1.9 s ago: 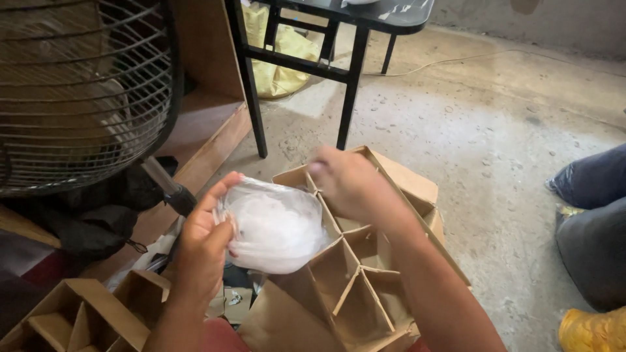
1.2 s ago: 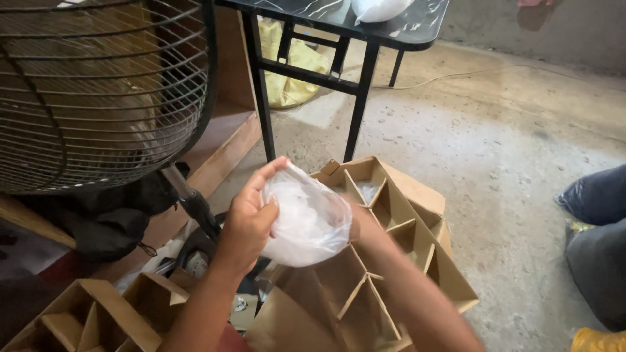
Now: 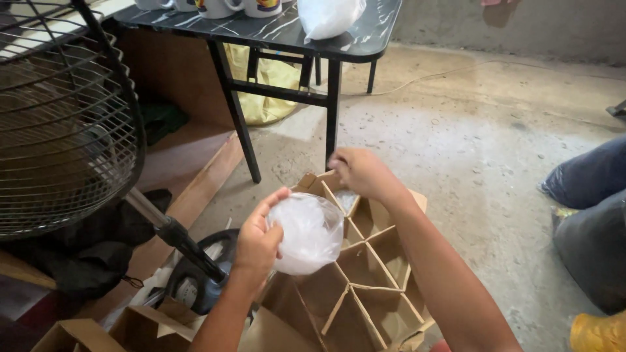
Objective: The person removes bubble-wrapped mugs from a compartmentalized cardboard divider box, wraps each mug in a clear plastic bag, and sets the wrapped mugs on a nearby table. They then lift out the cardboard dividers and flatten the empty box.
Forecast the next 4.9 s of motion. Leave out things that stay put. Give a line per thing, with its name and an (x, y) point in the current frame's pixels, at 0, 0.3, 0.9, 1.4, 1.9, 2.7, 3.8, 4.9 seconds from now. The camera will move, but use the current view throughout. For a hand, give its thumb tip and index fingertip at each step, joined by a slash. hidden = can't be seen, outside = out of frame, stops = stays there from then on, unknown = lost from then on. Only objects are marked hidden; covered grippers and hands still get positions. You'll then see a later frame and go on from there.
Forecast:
white stuffed plastic bag: (305, 235) (305, 232) (305, 235) (307, 235) (272, 235) (294, 225) (237, 224) (305, 225)
left hand: (282, 232)/(286, 192) (278, 231)/(283, 192) (291, 233)/(297, 192) (284, 228)/(295, 197) (241, 227)/(249, 193) (269, 223)/(277, 181) (208, 223)/(207, 178) (350, 242)/(377, 195)
right hand: (334, 165)/(333, 169) (339, 195)/(340, 195) (316, 236)/(313, 233) (295, 253)/(291, 250) (311, 199)/(312, 201) (320, 218)/(320, 212) (270, 179)/(272, 181) (350, 244)/(345, 237)

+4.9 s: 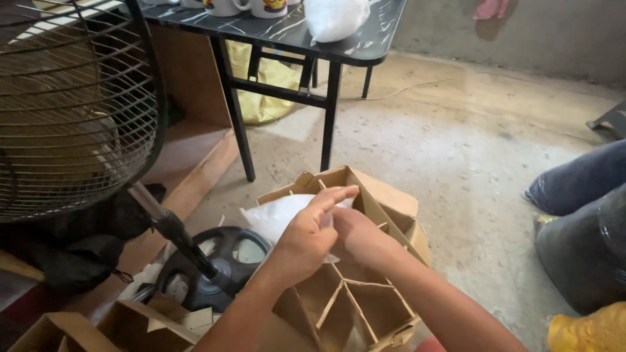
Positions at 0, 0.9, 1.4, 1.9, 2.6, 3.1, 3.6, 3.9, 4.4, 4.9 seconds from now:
white stuffed plastic bag: (286, 219) (310, 213) (331, 226) (344, 234) (324, 251) (328, 269) (326, 266) (327, 263) stops
left hand: (328, 235)/(353, 191) (264, 210)/(277, 172) (278, 216)/(294, 210) (330, 228)/(332, 226) (312, 213)/(323, 220) (316, 205)/(319, 218) (314, 211)/(317, 206) (314, 213)/(321, 210) (321, 222)/(327, 225) (318, 221)/(314, 223)
right hand: (331, 240)/(327, 234) (343, 234)/(348, 219) (373, 198)/(376, 188) (371, 212)/(358, 215) (349, 207)/(339, 211) (354, 201)/(340, 219) (333, 220)/(328, 216) (333, 220)/(334, 215) (344, 222)/(337, 212) (331, 203)/(323, 207)

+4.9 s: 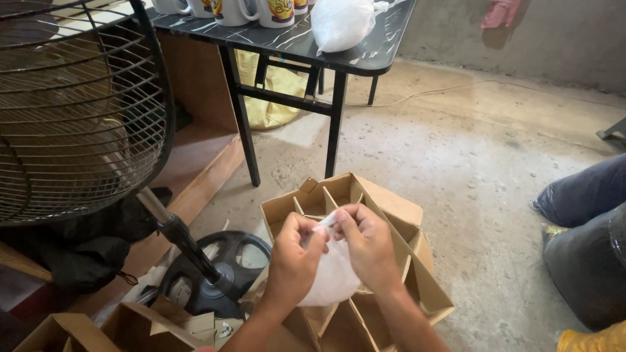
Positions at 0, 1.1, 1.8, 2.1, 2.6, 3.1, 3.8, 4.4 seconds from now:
white stuffed plastic bag: (332, 272) (341, 274) (344, 258) (335, 245) (345, 260) (342, 264) (339, 254) (253, 48)
knotted white stuffed plastic bag: (342, 23) (342, 23) (342, 23) (342, 23) (342, 23) (342, 23) (342, 23) (310, 16)
left hand: (324, 233)/(320, 235) (332, 239)/(332, 234) (326, 245)/(321, 248) (329, 253)/(325, 258) (330, 250)/(321, 224) (337, 245)/(332, 223) (333, 237)/(329, 225) (298, 127)/(282, 119)
right hand: (337, 215)/(329, 219) (330, 232)/(331, 216) (344, 217)/(341, 223) (342, 197)/(343, 203) (345, 249)/(346, 212) (350, 242)/(342, 229) (357, 221)/(339, 209) (315, 57)/(328, 24)

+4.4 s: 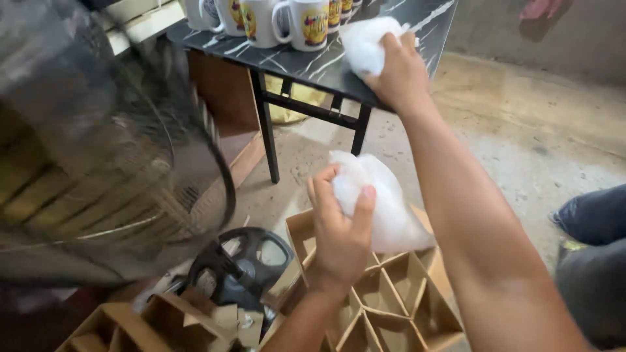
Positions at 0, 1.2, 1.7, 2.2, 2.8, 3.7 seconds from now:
white stuffed plastic bag: (377, 203) hidden hidden hidden outside hidden
knotted white stuffed plastic bag: (372, 46) hidden outside hidden outside hidden

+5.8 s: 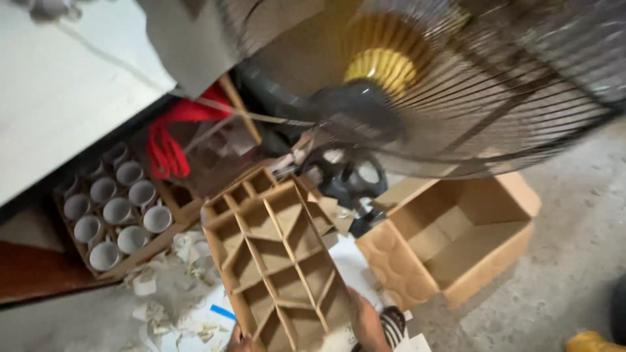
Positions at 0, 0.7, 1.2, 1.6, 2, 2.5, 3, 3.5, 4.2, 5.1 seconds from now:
cardboard tray with dividers: (279, 274) (251, 271) (264, 293) (344, 300) (470, 311) (483, 292) (486, 281) (484, 294) (505, 285) (500, 282)
large cardboard box with flaps: (455, 235) (455, 235) (455, 235) (455, 235) (455, 235) (455, 235) (455, 235) (455, 297) (502, 279) (502, 279)
left hand: (251, 343)/(248, 329) (203, 317)/(217, 308) (216, 316)/(231, 311) unknown
right hand: (353, 305)/(348, 291) (308, 263)/(304, 262) (327, 295)/(322, 291) unknown

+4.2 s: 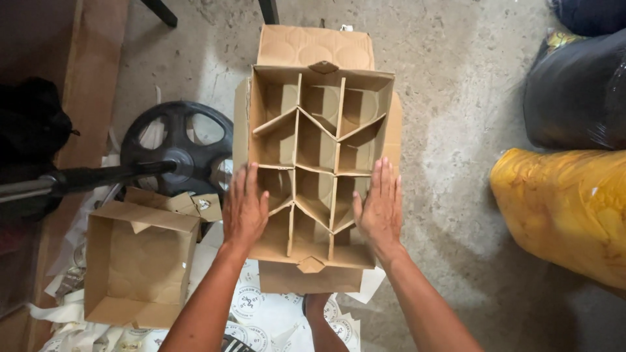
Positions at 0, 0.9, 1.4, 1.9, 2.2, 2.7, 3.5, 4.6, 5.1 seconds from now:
cardboard tray with dividers: (318, 168) (310, 170) (310, 172) (307, 165) (303, 162) (310, 144) (310, 144) hidden hidden
empty cardboard tray: (140, 266) (140, 266) (140, 266) (140, 266) (140, 266) (113, 280) (271, 307) (327, 172) (331, 173)
left hand: (265, 193)/(252, 163) (260, 198)/(245, 166) (250, 186)/(246, 155) (270, 206)/(256, 171) (269, 204)/(262, 169) (198, 272)/(180, 259) outside/(365, 310) (262, 243)/(252, 212) (285, 230)/(267, 199)
right hand: (360, 192)/(382, 160) (364, 191)/(375, 163) (372, 180)/(376, 151) (334, 204)/(341, 172) (333, 205)/(339, 173) (357, 234)/(362, 203) unknown

